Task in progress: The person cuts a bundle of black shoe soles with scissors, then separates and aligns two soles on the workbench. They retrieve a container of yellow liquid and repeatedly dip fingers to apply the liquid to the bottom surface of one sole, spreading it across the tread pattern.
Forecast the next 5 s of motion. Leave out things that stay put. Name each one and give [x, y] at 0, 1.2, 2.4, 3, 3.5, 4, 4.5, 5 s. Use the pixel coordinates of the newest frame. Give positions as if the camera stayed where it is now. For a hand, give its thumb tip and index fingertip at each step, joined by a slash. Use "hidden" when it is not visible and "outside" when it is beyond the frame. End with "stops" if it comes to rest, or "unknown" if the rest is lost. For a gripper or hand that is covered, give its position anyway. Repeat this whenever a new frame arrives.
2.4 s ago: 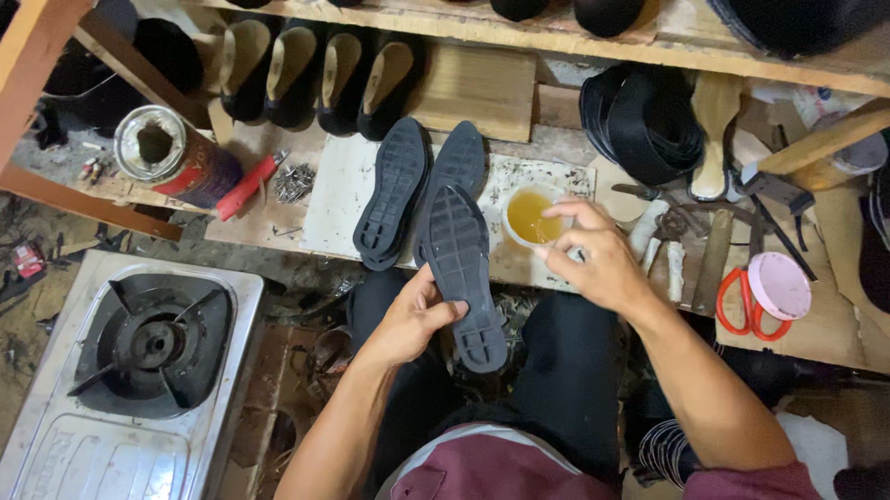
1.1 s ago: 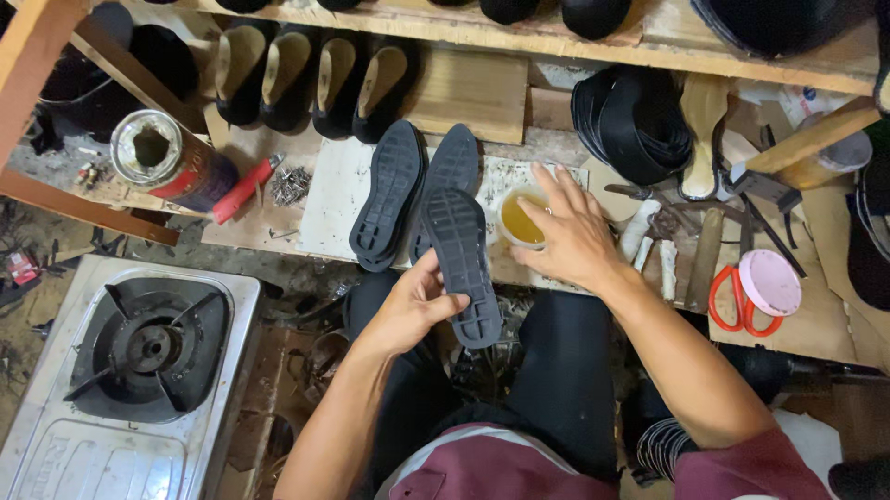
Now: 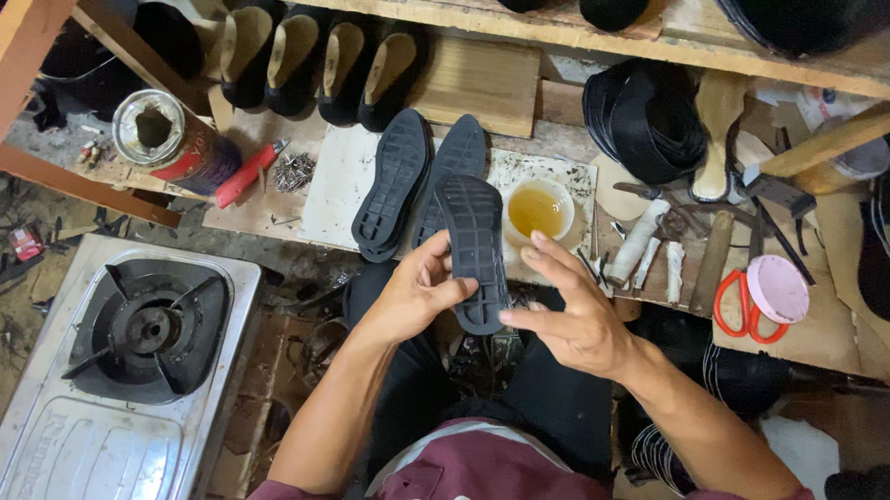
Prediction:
black rubber shoe sole: [474, 253] [481, 321] [479, 292] [480, 295] [477, 273] [460, 277] [477, 300] [475, 282]
left hand: [473, 286]/[486, 240] [406, 271]/[456, 282] [477, 286]/[485, 244] [485, 292]/[493, 251] [481, 284]/[485, 247] [459, 294]/[470, 254] [475, 311]/[494, 260] [474, 292]/[483, 250]
right hand: [528, 308]/[503, 313] [571, 273]/[581, 194] [524, 295]/[512, 262] [542, 292]/[511, 287] [513, 310]/[510, 264] [529, 257]/[542, 219] [530, 297]/[498, 283] [522, 316]/[518, 282]

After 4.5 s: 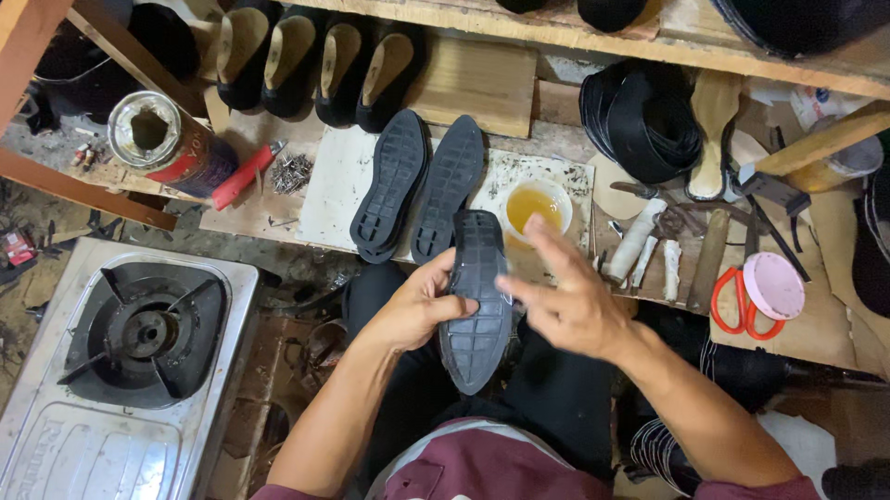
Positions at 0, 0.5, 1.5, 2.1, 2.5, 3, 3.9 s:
black rubber shoe sole: [477, 299] [475, 281] [468, 246] [476, 246] [460, 227] [462, 226] [450, 324]
left hand: [475, 309]/[494, 258] [474, 291]/[482, 249] [476, 289]/[477, 224] [481, 279]/[472, 207] [474, 258]/[450, 193] [501, 286]/[465, 215] [377, 297]/[471, 275]
right hand: [529, 295]/[498, 281] [523, 314]/[518, 280] [530, 295]/[510, 285] [533, 269]/[509, 257] [531, 287]/[503, 287] [518, 283]/[525, 233] [519, 252]/[535, 210]

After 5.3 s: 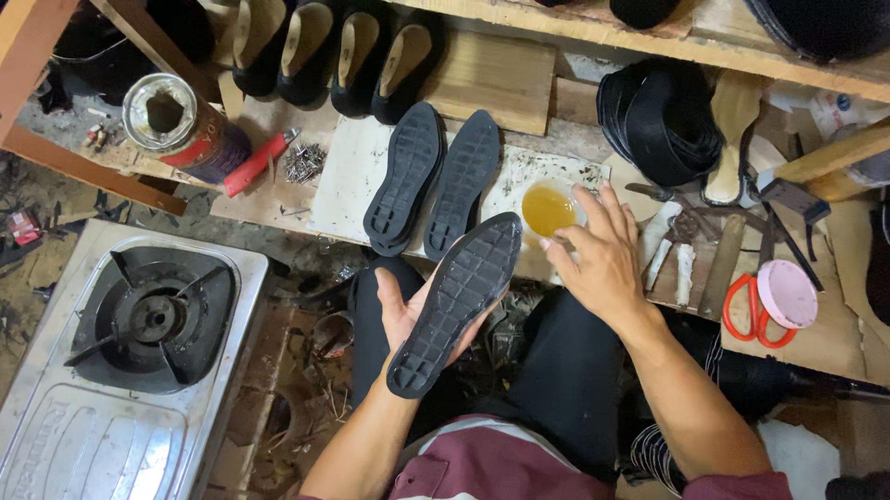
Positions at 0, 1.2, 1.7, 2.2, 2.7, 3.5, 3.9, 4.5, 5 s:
black rubber shoe sole: [458, 303] [454, 304] [448, 301] [469, 274] [470, 271] [417, 253] outside outside hidden
left hand: [371, 274]/[474, 244] [397, 255]/[462, 242] [364, 279]/[447, 248] [380, 251]/[470, 219] [387, 249]/[471, 219] [343, 239]/[407, 202] outside outside [196, 312]/[157, 258]
right hand: [548, 246]/[557, 233] [530, 244]/[545, 222] [544, 244]/[552, 250] [479, 364]/[461, 325] [473, 348]/[457, 298] [510, 336]/[505, 304] [495, 318]/[491, 297] [473, 316]/[472, 293] [492, 338]/[485, 314]

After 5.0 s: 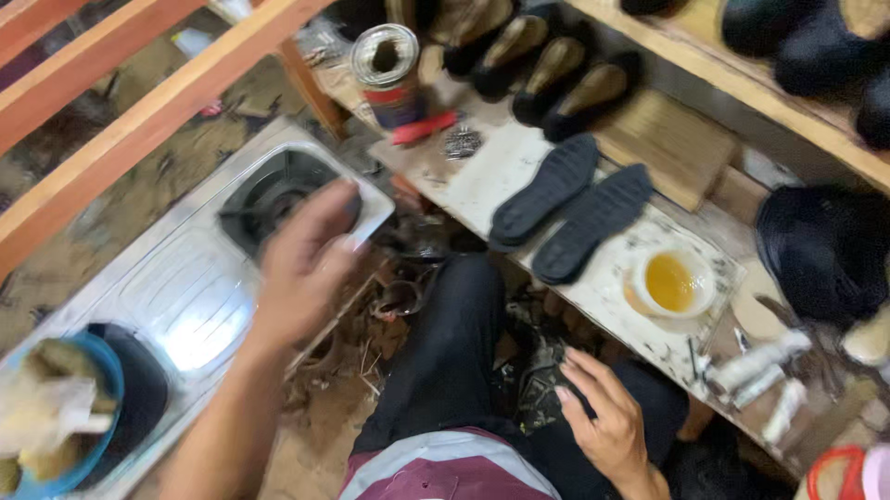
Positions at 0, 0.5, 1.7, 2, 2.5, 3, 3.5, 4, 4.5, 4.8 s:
black rubber shoe sole: [594, 222] [594, 222] [545, 358] [558, 356] [564, 393] [576, 351] [570, 332] [576, 305] [571, 316] [588, 321]
left hand: [357, 245]/[348, 190] [581, 259]/[576, 219] [542, 365]/[554, 371] [562, 347]/[575, 337] [563, 391]/[590, 370] [576, 346]/[595, 322] [576, 311]/[591, 288] [583, 322]/[596, 297] [561, 333]/[584, 298] [569, 350]/[608, 303]
right hand: [563, 391]/[567, 366] [657, 342]/[682, 318] [664, 339]/[688, 352] [638, 388]/[639, 354] [658, 371]/[640, 346] [625, 389]/[615, 360] [630, 375]/[615, 356] [603, 382]/[625, 337] [655, 333]/[679, 322] [616, 401]/[618, 367]

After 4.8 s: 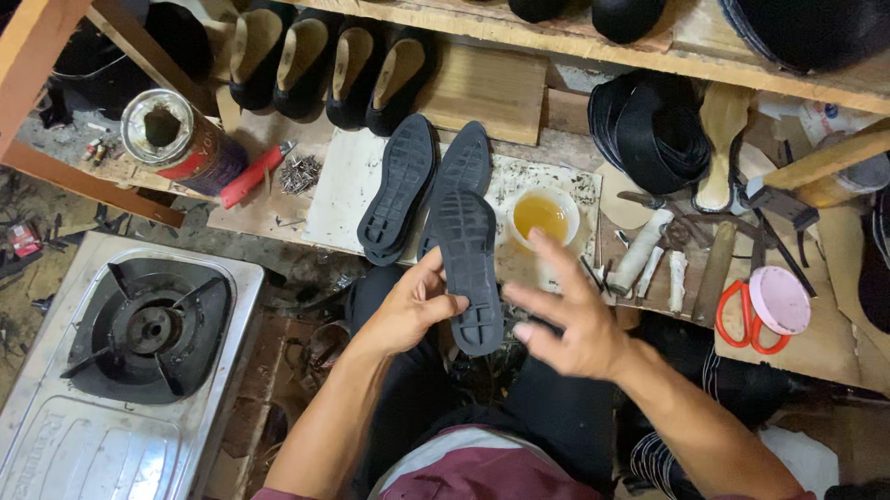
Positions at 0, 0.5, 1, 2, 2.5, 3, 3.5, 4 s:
black rubber shoe sole: [469, 272] [483, 272] [472, 258] [454, 233] [472, 275] [500, 303] [470, 290] [487, 308]
left hand: [463, 306]/[478, 248] [468, 317]/[492, 258] [465, 291]/[484, 235] [469, 265]/[454, 209] [469, 322]/[477, 284] [495, 321]/[505, 273] [468, 306]/[469, 265] [486, 317]/[497, 266]
right hand: [523, 329]/[508, 300] [532, 303]/[498, 298] [526, 306]/[510, 306] [529, 293]/[510, 276] [549, 291]/[564, 219] [528, 256]/[528, 217] [546, 249]/[564, 245] [544, 268]/[516, 249]

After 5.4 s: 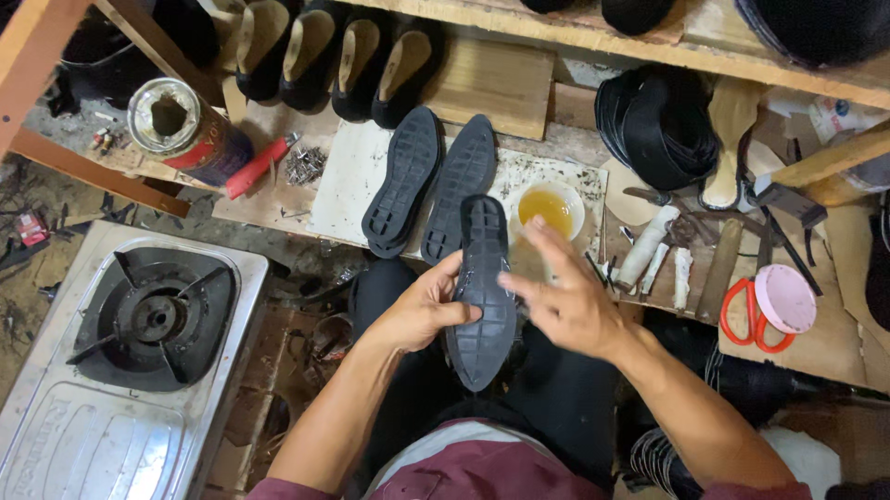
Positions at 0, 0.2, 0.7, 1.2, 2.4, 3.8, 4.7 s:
black rubber shoe sole: [483, 292] [483, 283] [468, 272] [484, 273] [467, 226] [445, 317] [464, 313]
left hand: [477, 318]/[494, 255] [476, 312]/[488, 249] [466, 298]/[476, 250] [476, 309]/[491, 249] [478, 264]/[463, 197] [362, 286]/[458, 255] [387, 269]/[482, 246]
right hand: [531, 292]/[502, 275] [541, 300]/[510, 291] [540, 257]/[550, 221] [534, 294]/[512, 277] [527, 289]/[501, 282] [542, 239]/[557, 241] [479, 317]/[476, 283]

